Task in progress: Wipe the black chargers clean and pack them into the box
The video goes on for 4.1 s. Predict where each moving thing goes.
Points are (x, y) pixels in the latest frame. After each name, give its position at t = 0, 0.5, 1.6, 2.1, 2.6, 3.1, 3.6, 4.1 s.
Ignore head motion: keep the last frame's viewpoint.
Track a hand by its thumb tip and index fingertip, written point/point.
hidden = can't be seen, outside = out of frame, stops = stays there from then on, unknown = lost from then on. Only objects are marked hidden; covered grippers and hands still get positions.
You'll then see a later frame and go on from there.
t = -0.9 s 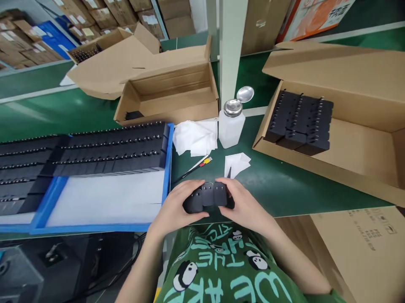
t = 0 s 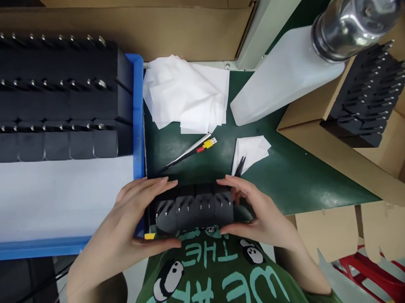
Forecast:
bunch of three black chargers: (185, 210) (207, 211) (208, 216) (210, 218) (183, 223) (185, 215) (182, 216) (200, 219)
left hand: (177, 231)/(167, 180) (211, 226)/(210, 190) (218, 214)/(220, 194) (216, 214)/(217, 194) (197, 244)/(179, 188) (174, 225)/(171, 187) (173, 232)/(160, 187) (206, 230)/(204, 192)
right hand: (224, 231)/(225, 178) (234, 225)/(228, 194) (226, 196)/(229, 196) (223, 202)/(232, 199) (248, 200)/(245, 194) (213, 220)/(206, 193) (214, 224)/(211, 185) (229, 232)/(234, 194)

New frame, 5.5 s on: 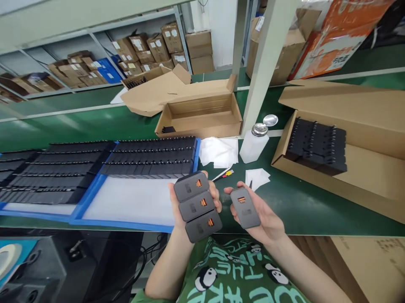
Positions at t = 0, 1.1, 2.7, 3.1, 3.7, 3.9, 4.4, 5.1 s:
bunch of three black chargers: (197, 206) (212, 229) (227, 214) (255, 200) (302, 176) (343, 162) (323, 145) (334, 154)
single black charger: (245, 207) (250, 205) (292, 213) (360, 177) (328, 179) (372, 166) (332, 158) (376, 158)
left hand: (170, 183)/(206, 178) (179, 207)/(224, 198) (236, 219)/(230, 200) unknown
right hand: (260, 217)/(240, 186) (261, 220)/(254, 188) (293, 219)/(284, 200) (355, 188)/(353, 168) (321, 185)/(311, 163) (340, 177)/(337, 155) (343, 171)/(325, 155) (376, 154)/(389, 135)

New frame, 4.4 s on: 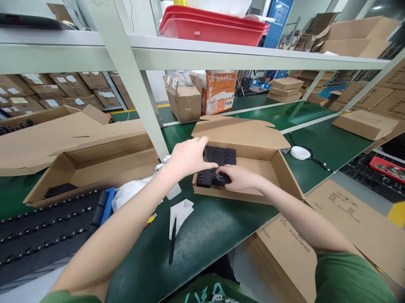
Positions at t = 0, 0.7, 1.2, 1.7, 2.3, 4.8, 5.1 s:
bunch of three black chargers: (204, 174) (216, 177) (214, 175) (219, 176) (220, 179) hidden hidden
single black charger: (222, 178) (233, 175) (242, 181) (234, 180) (245, 156) hidden hidden
left hand: (215, 165)/(206, 146) (241, 151)/(230, 148) (235, 145)/(224, 150) (231, 141)/(225, 154) (209, 172)/(207, 171) (28, 299)/outside (47, 265)/(47, 246)
right hand: (228, 186)/(218, 177) (230, 174)/(235, 158) (241, 186)/(240, 181) (232, 182)/(233, 169) (245, 155)/(247, 153) (123, 258)/(117, 228) (55, 270)/(55, 238)

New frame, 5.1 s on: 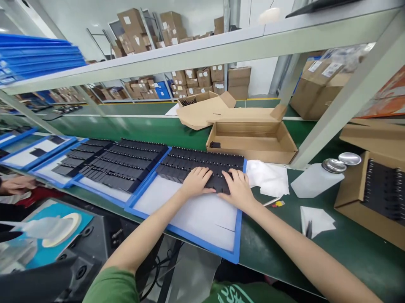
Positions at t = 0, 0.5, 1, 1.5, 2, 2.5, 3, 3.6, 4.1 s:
bunch of black chargers: (209, 181) (209, 185) (224, 213) (289, 260) (284, 248) stops
bunch of black chargers: (223, 184) (224, 188) (287, 225) (336, 219) (322, 268) (334, 265) stops
small folded white wipe: (316, 221) (316, 221) (316, 221) (316, 221) (316, 221) (329, 212) (322, 213) (300, 222) outside
left hand: (213, 185)/(213, 174) (214, 191)/(211, 178) (237, 229)/(216, 205) (302, 282)/(287, 246) (297, 274)/(288, 228) (284, 257)/(272, 211) (264, 242)/(259, 209) (294, 251)/(307, 240) (369, 256)/(364, 251)
right hand: (219, 191)/(222, 172) (214, 195)/(217, 179) (289, 218)/(281, 208) (352, 220)/(334, 206) (311, 282)/(312, 243) (351, 224)/(348, 214) (334, 212)/(326, 212) (314, 225)/(307, 232) outside

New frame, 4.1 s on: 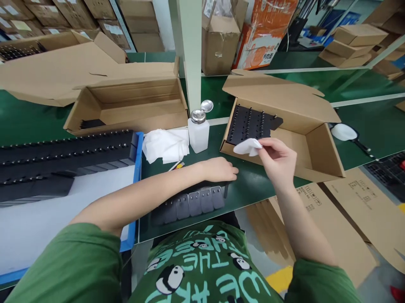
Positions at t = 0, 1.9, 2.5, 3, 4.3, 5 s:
small folded white wipe: (247, 147) hidden hidden (263, 176) (214, 133) (209, 138)
left hand: (231, 179)/(229, 177) (198, 165)/(201, 169) (129, 199)/(138, 187) (161, 229)/(156, 195) (156, 165)/(159, 162) (169, 154)/(166, 148)
right hand: (256, 145)/(252, 144) (359, 242)/(352, 240) unknown

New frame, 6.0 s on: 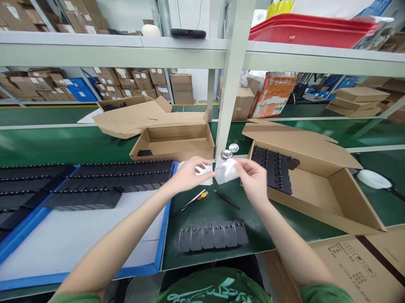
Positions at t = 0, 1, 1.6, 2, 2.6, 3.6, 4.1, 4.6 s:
white cleaning wipe: (225, 171) (244, 155) (238, 153) (237, 153) (243, 159) (221, 231) (194, 235) (207, 250)
white bottle with metal pump lid: (225, 160) (230, 151) (226, 143) (226, 139) (226, 151) (225, 161) stops
left hand: (215, 175)/(214, 168) (227, 154)/(225, 143) (218, 158)/(222, 135) (220, 157)/(223, 133) (231, 165)/(223, 148) (187, 250)/(192, 210) (183, 253)/(194, 214) (186, 254)/(195, 213)
right hand: (234, 163)/(229, 161) (247, 147)/(242, 143) (242, 137)/(236, 138) (242, 140)/(236, 140) (245, 157)/(243, 148) (222, 259)/(216, 239) (196, 260)/(189, 244) (230, 248)/(212, 237)

